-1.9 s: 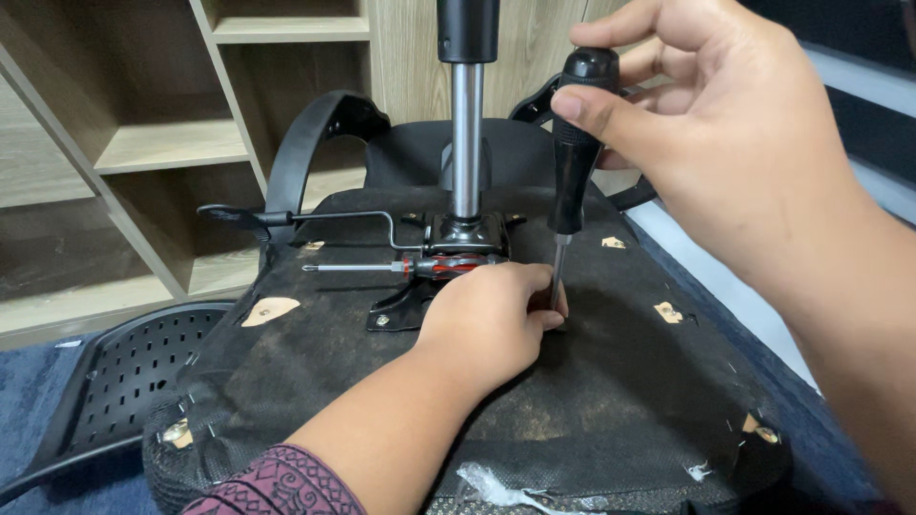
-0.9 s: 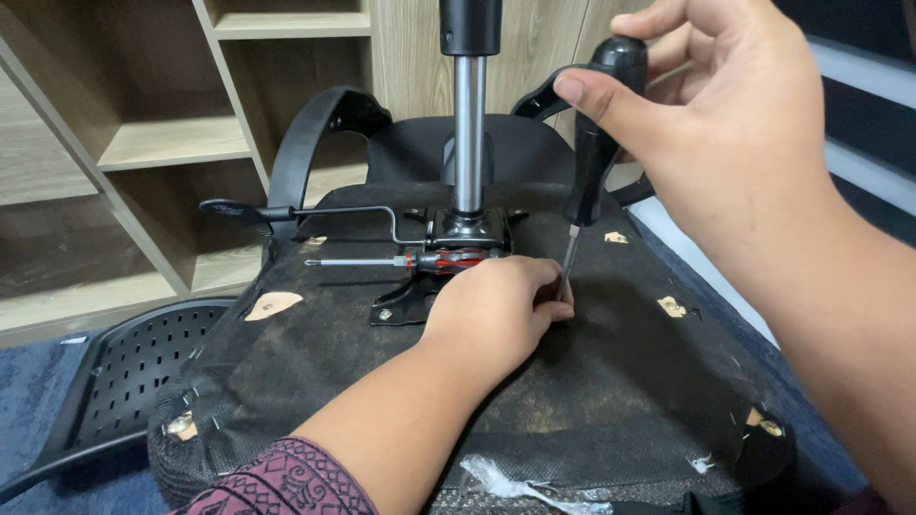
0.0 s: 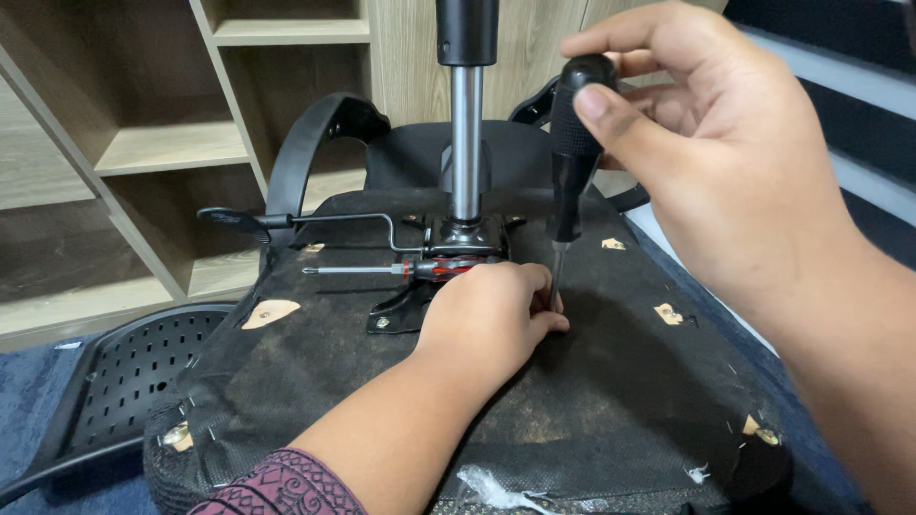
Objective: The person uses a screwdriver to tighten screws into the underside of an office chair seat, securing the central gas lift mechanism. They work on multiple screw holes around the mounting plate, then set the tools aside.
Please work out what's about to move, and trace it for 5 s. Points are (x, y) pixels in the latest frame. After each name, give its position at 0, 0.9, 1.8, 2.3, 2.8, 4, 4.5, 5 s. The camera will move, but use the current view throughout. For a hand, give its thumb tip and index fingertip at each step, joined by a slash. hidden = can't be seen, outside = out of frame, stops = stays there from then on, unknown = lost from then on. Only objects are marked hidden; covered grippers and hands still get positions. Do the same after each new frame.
black-handled flathead screwdriver: (571, 177) (576, 179) (571, 175) (661, 175) (696, 257) (668, 282) stops
left hand: (560, 326)/(544, 316) (565, 328)/(544, 310) (567, 327)/(547, 312) (562, 329)/(549, 311) (550, 334)/(539, 297) (578, 395)/(521, 302) (538, 365)/(447, 286) (522, 358)/(411, 296)
right hand: (578, 109)/(574, 60) (587, 106)/(577, 46) (566, 103)/(570, 46) (618, 180)/(724, 65) (722, 225)/(772, 216) (701, 266)/(762, 253) stops

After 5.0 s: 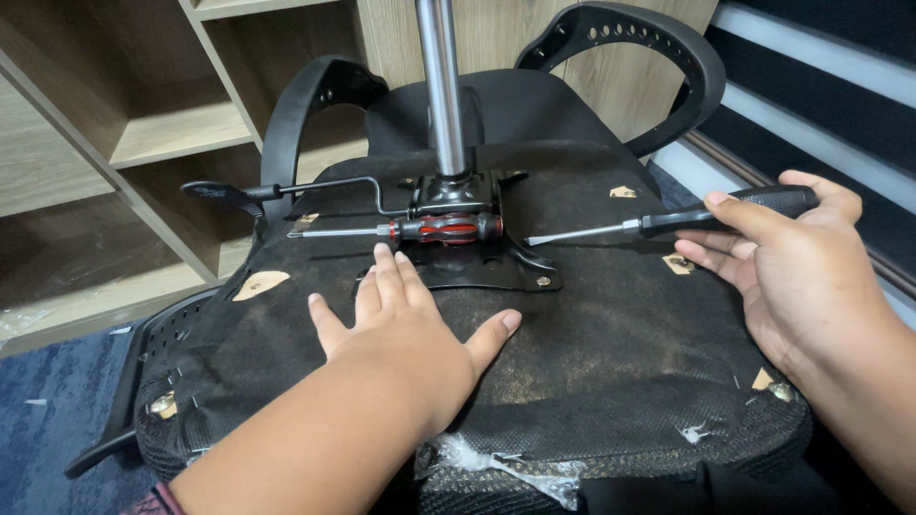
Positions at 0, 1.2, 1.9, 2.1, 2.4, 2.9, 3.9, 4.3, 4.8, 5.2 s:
black-handled flathead screwdriver: (684, 219) (669, 215) (684, 181) (611, 183) (568, 212) (542, 217) (668, 255) (912, 260) (854, 254) (802, 250)
red and black Phillips screwdriver: (414, 230) (414, 230) (422, 196) (437, 196) (450, 212) (478, 215) (609, 238) (871, 222) (797, 225) (734, 227)
left hand: (512, 311)/(396, 256) (333, 256)/(284, 205) (337, 146)/(338, 141) (392, 173)/(403, 162) (437, 198)/(453, 175) (451, 146)/(471, 139) (565, 192)/(579, 196) (558, 250)/(567, 264) (565, 246)/(568, 259) (564, 248)/(562, 266)
right hand: (722, 196)/(797, 173) (711, 192)/(771, 167) (730, 161)/(699, 180) (671, 176)/(633, 191) (623, 200)/(602, 209) (578, 253)/(587, 237) (627, 267)/(607, 272) (877, 207)/(842, 226) unknown

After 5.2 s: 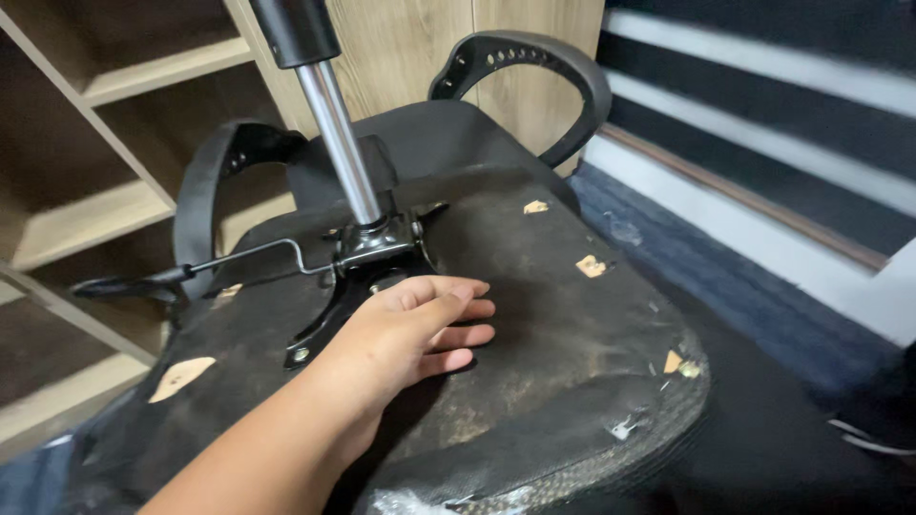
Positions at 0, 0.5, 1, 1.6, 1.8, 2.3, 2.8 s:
black-handled flathead screwdriver: (690, 236) (614, 247) (549, 292) (547, 290) (539, 288) (559, 291) (599, 274)
red and black Phillips screwdriver: (644, 219) (563, 240) (429, 300) (403, 343) (510, 341) (535, 320) (576, 311)
left hand: (472, 282)/(484, 294) (460, 252)/(502, 277) (390, 258)/(434, 272) (389, 270)/(418, 296) (460, 232)/(543, 310) (259, 275)/(249, 294) (205, 361)/(240, 413)

